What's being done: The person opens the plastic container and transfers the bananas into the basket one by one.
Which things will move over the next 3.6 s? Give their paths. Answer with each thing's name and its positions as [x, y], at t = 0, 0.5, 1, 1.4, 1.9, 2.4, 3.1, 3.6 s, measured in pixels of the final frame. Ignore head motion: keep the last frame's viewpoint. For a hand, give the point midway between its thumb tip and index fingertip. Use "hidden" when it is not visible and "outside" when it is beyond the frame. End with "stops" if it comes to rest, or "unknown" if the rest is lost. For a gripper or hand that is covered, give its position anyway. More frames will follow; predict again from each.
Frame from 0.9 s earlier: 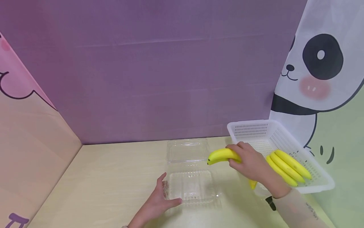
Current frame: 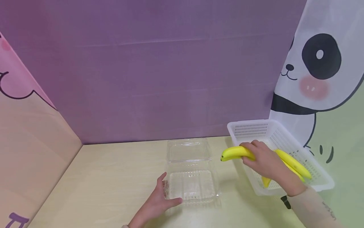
yellow banana: [246, 153] [253, 151] [258, 150] [262, 150] [267, 150] [268, 153] [265, 160] [262, 163]
right hand: [235, 152] [242, 150] [247, 149] [252, 149] [257, 150] [260, 153] [258, 161] [258, 161]

